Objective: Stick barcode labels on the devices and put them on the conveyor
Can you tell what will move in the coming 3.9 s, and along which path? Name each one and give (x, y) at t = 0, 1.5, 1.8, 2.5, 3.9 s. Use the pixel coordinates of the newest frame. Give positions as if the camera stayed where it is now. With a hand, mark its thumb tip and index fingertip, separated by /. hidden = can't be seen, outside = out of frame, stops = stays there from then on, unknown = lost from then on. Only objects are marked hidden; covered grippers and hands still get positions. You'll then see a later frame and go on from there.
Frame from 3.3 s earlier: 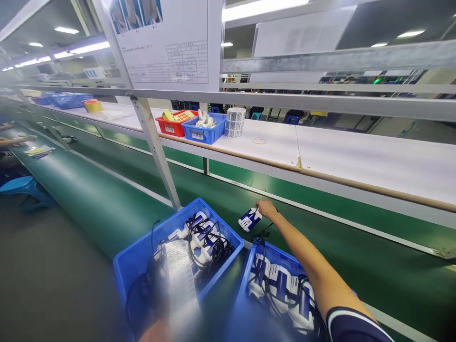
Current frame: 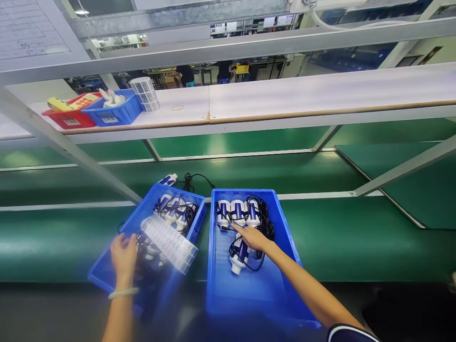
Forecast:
blue and white corded device: (239, 253) (208, 285) (207, 286) (204, 287) (199, 293)
small barcode label: (230, 219) (229, 264) (221, 300) (206, 313) (206, 308)
left hand: (136, 235)/(126, 233) (183, 267)/(208, 261) unknown
right hand: (244, 239)/(233, 226) (235, 258)/(233, 263) (229, 295)/(226, 304) (212, 300)/(209, 281) (213, 302)/(205, 284)

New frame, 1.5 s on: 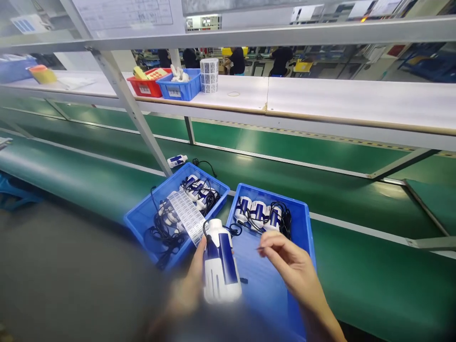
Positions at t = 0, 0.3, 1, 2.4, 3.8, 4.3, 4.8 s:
blue and white corded device: (220, 263) (220, 263) (220, 262) (216, 263) (251, 222) (266, 176) (254, 175)
small barcode label: (256, 249) (243, 275) (223, 281) (223, 278) (259, 232) hidden hidden
right hand: (264, 246)/(261, 250) (252, 274)/(247, 280) (231, 273)/(231, 257) (230, 276)/(226, 258) (320, 128)/(304, 152) (284, 153)/(281, 158) unknown

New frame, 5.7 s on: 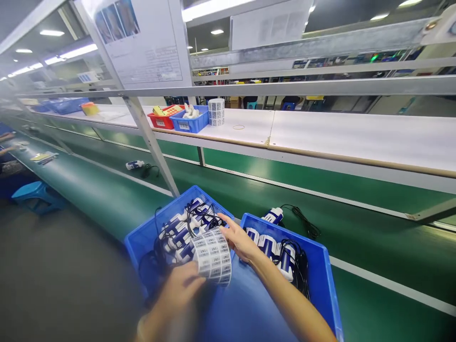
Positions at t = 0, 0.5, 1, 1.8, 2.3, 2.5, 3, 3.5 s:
sheet of barcode labels: (213, 255) (198, 276) (187, 293) (181, 304) (179, 301) (173, 269) (175, 245) (186, 244)
left hand: (204, 277)/(210, 269) (192, 265)/(192, 242) (189, 276)/(192, 280) (186, 287)/(185, 291) (182, 278)/(175, 287) (171, 248)/(170, 248) (176, 219)/(174, 217) (176, 236)/(175, 233)
right hand: (220, 227)/(216, 218) (211, 280)/(208, 251) (206, 274)/(203, 275) (194, 289)/(195, 297) (210, 291)/(208, 295) (230, 280)/(225, 282) (262, 270)/(259, 251) (290, 270)/(298, 253)

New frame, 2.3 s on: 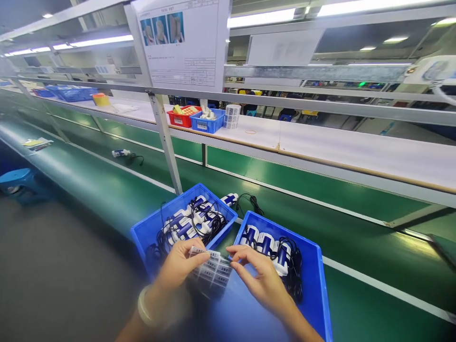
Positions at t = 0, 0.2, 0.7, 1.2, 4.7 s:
blue and white corded device: (249, 237) (249, 237) (249, 237) (249, 237) (207, 286)
sheet of barcode labels: (212, 270) (198, 248) (185, 235) (196, 234) (188, 235)
small barcode label: hidden hidden hidden (291, 238) (231, 301)
left hand: (210, 254)/(202, 262) (195, 230)/(192, 233) (186, 211)/(183, 210) (187, 227)/(184, 225) (197, 279)/(211, 284)
right hand: (234, 265)/(233, 268) (250, 258)/(247, 258) (261, 263)/(259, 246) (289, 260)/(296, 247) (235, 303)/(239, 314)

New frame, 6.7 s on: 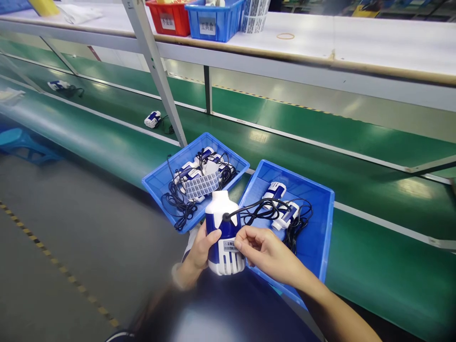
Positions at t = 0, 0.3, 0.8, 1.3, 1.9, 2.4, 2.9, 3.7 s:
blue and white corded device: hidden (234, 235) hidden hidden (321, 114) (270, 136) (243, 115) (243, 115)
sheet of barcode labels: (202, 185) (202, 185) (202, 185) (202, 185) (202, 185) (202, 185) (203, 185) (224, 173)
small barcode label: (230, 245) (231, 245) (233, 247) (244, 253) (290, 145) hidden hidden hidden
left hand: (219, 228)/(222, 219) (220, 230)/(222, 218) (223, 232)/(223, 218) (235, 243)/(239, 229) (217, 208)/(220, 205) (195, 188)/(192, 186) (196, 188)/(195, 190) (218, 189)/(220, 180)
right hand: (234, 240)/(240, 252) (236, 242)/(241, 253) (231, 248)/(247, 239) (322, 183)/(299, 182) (325, 85)/(313, 105) (285, 123)/(286, 127) (243, 162)/(240, 163) (232, 161)/(224, 161)

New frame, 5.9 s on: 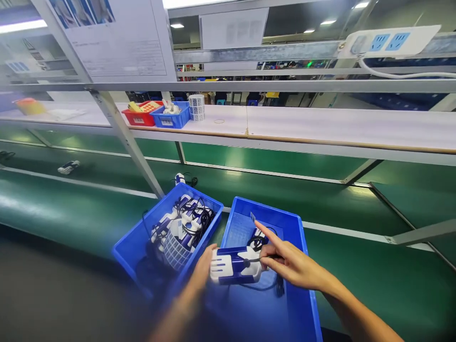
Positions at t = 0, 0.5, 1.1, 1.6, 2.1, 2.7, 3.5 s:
blue and white corded device: (237, 265) (225, 270) (210, 276) (215, 283) stops
small barcode label: (253, 218) (231, 198) (238, 294) (215, 302) (213, 299) (214, 300) (225, 298)
right hand: (264, 257)/(257, 221) (240, 241)/(234, 205) (243, 284)/(240, 287) (222, 293)/(224, 277) (222, 293)/(223, 279) (222, 293)/(223, 280) (216, 298)/(230, 250)

